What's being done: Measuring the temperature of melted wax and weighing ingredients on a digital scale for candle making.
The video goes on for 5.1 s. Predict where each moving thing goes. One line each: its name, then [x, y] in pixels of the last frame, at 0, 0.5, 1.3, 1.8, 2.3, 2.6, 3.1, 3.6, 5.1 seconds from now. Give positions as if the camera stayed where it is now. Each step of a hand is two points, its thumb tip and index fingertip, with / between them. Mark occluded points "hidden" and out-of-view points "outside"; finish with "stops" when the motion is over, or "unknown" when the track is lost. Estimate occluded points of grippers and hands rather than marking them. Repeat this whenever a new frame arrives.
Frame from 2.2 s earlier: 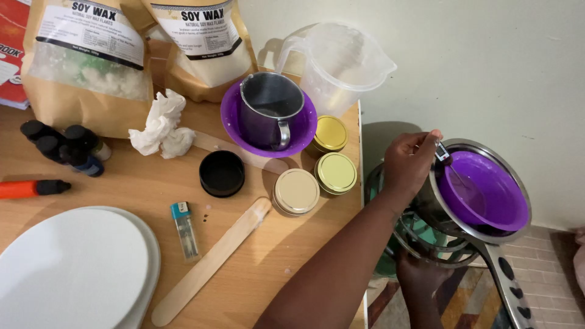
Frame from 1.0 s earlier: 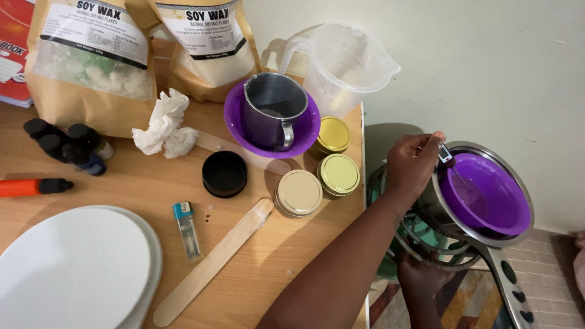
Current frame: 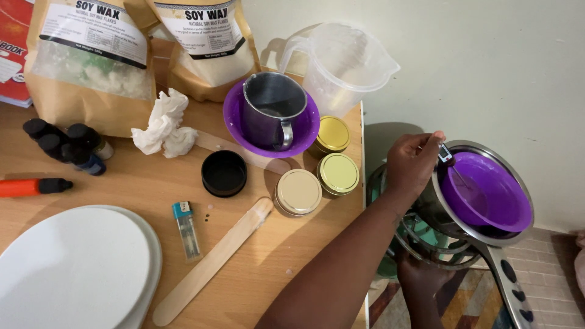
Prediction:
left hand: [440, 134]/[438, 158] [440, 134]/[443, 149] [441, 134]/[443, 148] [440, 134]/[441, 155] [440, 135]/[441, 145] [440, 135]/[442, 142] [441, 135]/[443, 147] [441, 135]/[442, 150] [440, 135]/[442, 153]

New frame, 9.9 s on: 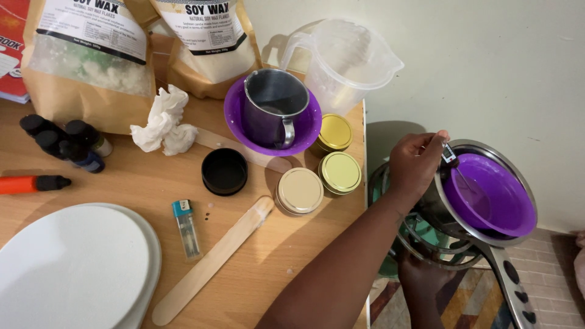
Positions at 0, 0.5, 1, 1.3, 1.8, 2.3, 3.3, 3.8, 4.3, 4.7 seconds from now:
left hand: [445, 134]/[444, 157] [445, 133]/[440, 161] [445, 132]/[441, 161] [444, 133]/[445, 155] [445, 134]/[446, 146] [445, 134]/[437, 163] [445, 134]/[445, 152] [445, 135]/[447, 145] stops
right hand: [409, 247]/[420, 243] [410, 249]/[418, 241] [409, 248]/[419, 237] [406, 247]/[420, 236] [409, 246]/[419, 237] [410, 249]/[422, 237] [408, 247]/[420, 236] [409, 247]/[420, 239] [410, 249]/[420, 235] [408, 244]/[426, 232]

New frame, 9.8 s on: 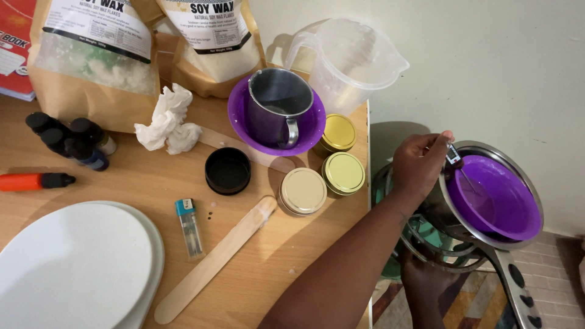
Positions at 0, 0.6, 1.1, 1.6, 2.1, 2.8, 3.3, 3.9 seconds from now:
left hand: [448, 135]/[451, 143] [448, 134]/[450, 151] [450, 135]/[449, 155] [449, 135]/[450, 147] [449, 136]/[450, 151] [450, 136]/[454, 146] [450, 136]/[452, 150] [450, 136]/[450, 151]
right hand: [411, 248]/[422, 236] [408, 247]/[421, 238] [410, 251]/[419, 241] [410, 250]/[421, 240] [409, 253]/[417, 247] [414, 246]/[421, 240] stops

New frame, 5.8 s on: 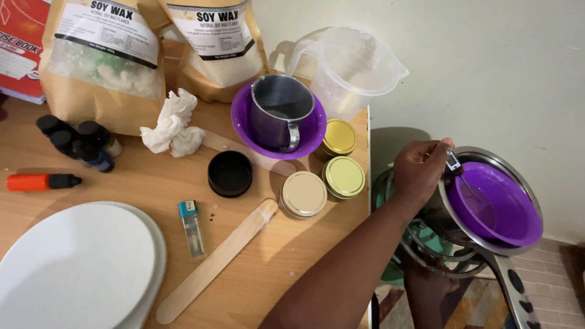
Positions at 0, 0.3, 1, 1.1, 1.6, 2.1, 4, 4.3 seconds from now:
left hand: [448, 141]/[448, 157] [448, 141]/[449, 158] [449, 141]/[440, 166] [448, 141]/[448, 155] [445, 140]/[448, 154] [443, 140]/[447, 144] [435, 137]/[440, 144] [435, 140]/[440, 145]
right hand: [409, 267]/[427, 257] [410, 264]/[424, 259] [410, 266]/[420, 260] [408, 262]/[422, 256] [404, 256]/[416, 254] [411, 262]/[412, 262] unknown

